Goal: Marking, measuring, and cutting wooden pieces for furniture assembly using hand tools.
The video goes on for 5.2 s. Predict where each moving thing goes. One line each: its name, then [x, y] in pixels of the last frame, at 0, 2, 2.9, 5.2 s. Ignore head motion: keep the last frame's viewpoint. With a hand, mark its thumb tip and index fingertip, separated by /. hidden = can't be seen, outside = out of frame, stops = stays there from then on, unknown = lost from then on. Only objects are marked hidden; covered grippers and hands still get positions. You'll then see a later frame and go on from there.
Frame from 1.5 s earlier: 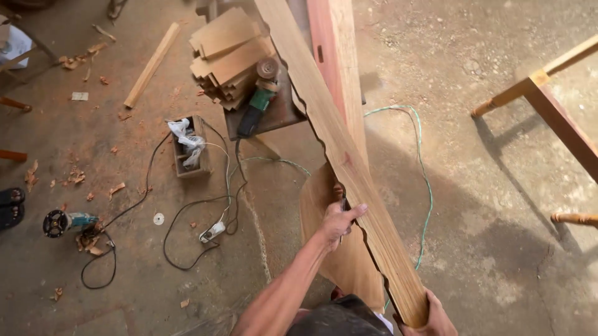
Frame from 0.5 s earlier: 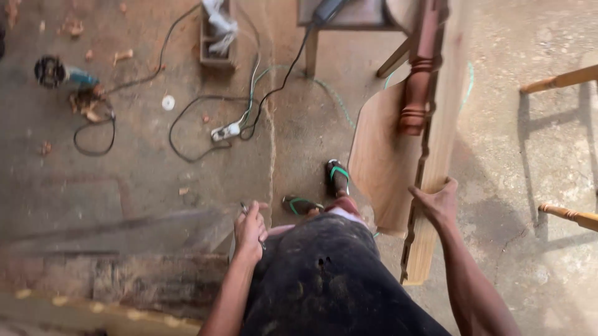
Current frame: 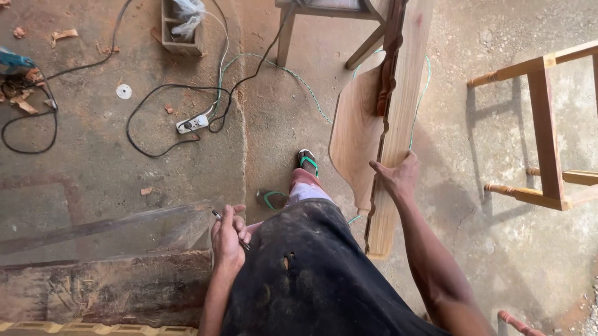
scalloped wooden rail with mortises: [404, 112] outside outside outside
left hand: [225, 210]/[241, 211] [37, 299]/outside outside outside
right hand: [373, 165]/[413, 153] [241, 44]/[234, 36] outside unknown

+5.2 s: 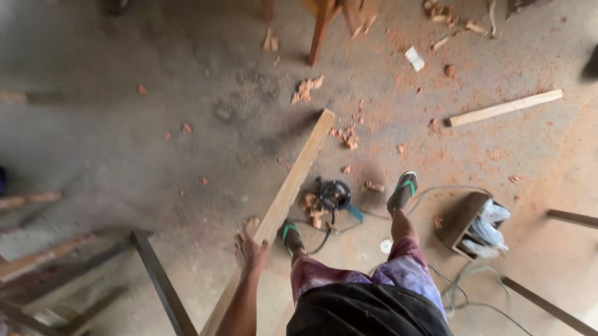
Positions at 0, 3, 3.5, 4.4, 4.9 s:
wooden bow saw: hidden outside outside [386, 84] [292, 301]
varnished orange-brown wooden chair: [332, 17] outside outside stops
left hand: [267, 239]/[243, 226] outside outside [490, 195]/[488, 191] outside

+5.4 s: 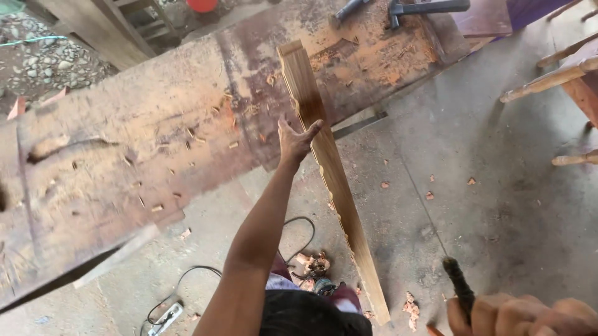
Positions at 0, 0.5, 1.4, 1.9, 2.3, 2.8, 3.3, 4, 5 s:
scalloped wooden rail with mortises: [329, 168] [320, 148] [283, 108] [290, 100] [290, 98] [292, 101] [289, 94] [305, 129] [289, 80]
wooden bow saw: [455, 275] outside outside outside outside outside outside outside outside
left hand: [324, 126]/[282, 114] [301, 81]/[296, 76] [279, 42]/[272, 45] [275, 39]/[269, 38] outside outside outside [290, 28]/[276, 48] [290, 40]/[279, 59]
right hand: [524, 300]/[526, 324] [428, 93]/[428, 91] [357, 32]/[356, 23] [353, 42]/[355, 32] [361, 39]/[364, 28] [385, 53]/[385, 46] [328, 8]/[328, 4] [362, 37]/[364, 34] outside

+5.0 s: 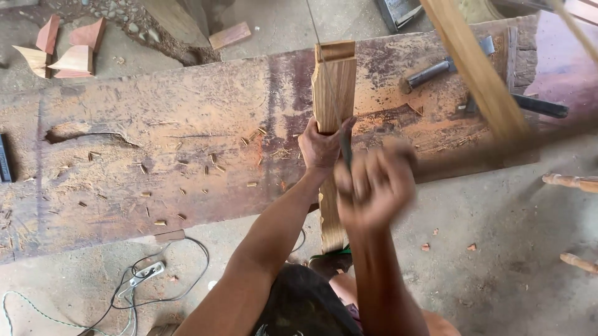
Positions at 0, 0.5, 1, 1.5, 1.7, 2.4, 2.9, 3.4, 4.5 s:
wooden bow saw: [472, 65] [505, 121] [497, 107] [473, 43] [506, 87] [503, 49] [507, 12] outside outside
right hand: [389, 159]/[391, 176] [440, 257]/[439, 266] [432, 235]/[427, 255] [390, 125]/[392, 151] [447, 243]/[448, 254] [443, 188]/[443, 203] [484, 185]/[482, 195] [431, 109]/[432, 122] [390, 26]/[387, 27]

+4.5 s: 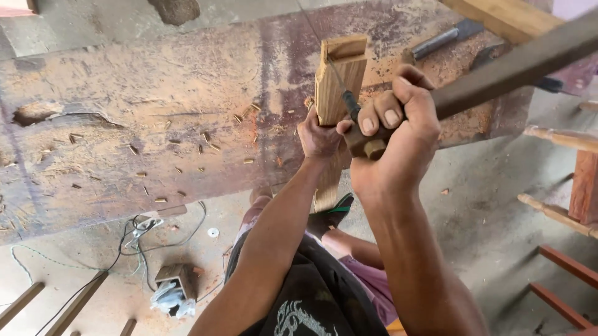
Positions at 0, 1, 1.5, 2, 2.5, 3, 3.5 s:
scalloped wooden rail with mortises: [330, 112] [334, 113] [334, 110] [336, 114] [326, 104] [333, 139] [302, 122]
wooden bow saw: [505, 19] [498, 17] [498, 22] outside outside [541, 265] [453, 149]
left hand: [353, 116]/[329, 109] [354, 117]/[329, 112] [353, 120]/[334, 110] [356, 115]/[329, 111] [348, 104]/[320, 108] [354, 110]/[335, 107] [328, 137]/[275, 136]
right hand: [408, 91]/[405, 91] [472, 111]/[441, 96] [455, 111]/[432, 103] [484, 138]/[491, 141] outside [487, 322]/[491, 325] [462, 161]/[459, 164]

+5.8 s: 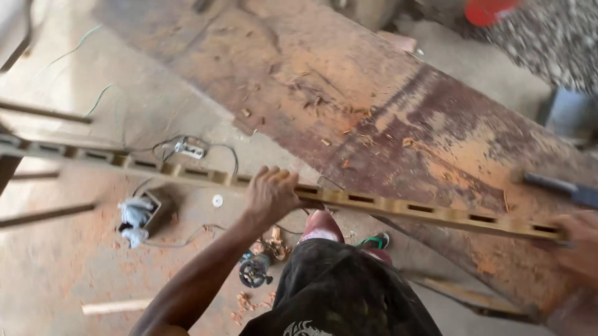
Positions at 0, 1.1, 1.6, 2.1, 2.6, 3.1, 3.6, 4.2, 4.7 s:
scalloped wooden rail with mortises: [304, 194] [342, 134] [351, 143] [380, 150] [377, 144] stops
black claw hammer: outside outside outside outside outside [576, 279] outside [557, 286] [472, 251]
wide steel chisel: [565, 189] [565, 189] [565, 189] [565, 189] [565, 189] [555, 182] outside [573, 195] hidden
left hand: [317, 204]/[288, 191] [276, 243]/[270, 239] outside/[209, 333] unknown

